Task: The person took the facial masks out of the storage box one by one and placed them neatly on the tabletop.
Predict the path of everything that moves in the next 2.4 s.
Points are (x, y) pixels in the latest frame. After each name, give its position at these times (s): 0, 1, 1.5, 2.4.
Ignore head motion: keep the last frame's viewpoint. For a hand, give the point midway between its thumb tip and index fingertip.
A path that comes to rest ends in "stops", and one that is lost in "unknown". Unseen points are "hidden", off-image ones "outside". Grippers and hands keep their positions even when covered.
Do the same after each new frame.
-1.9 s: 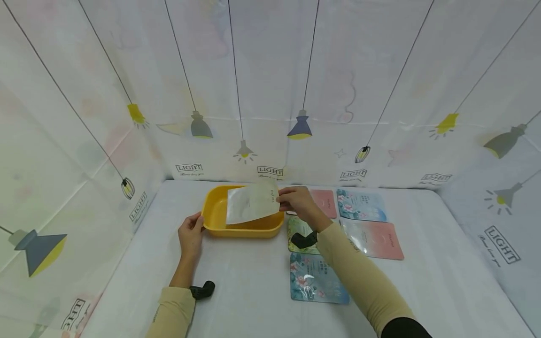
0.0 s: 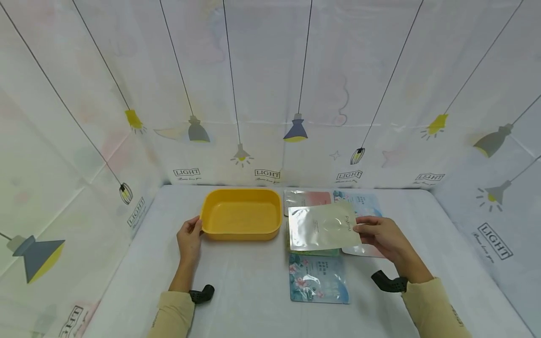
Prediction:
pale cream facial mask packet: (324, 227) (367, 264) (376, 275) (378, 279)
right hand: (358, 222) (398, 262) (407, 272) (411, 273)

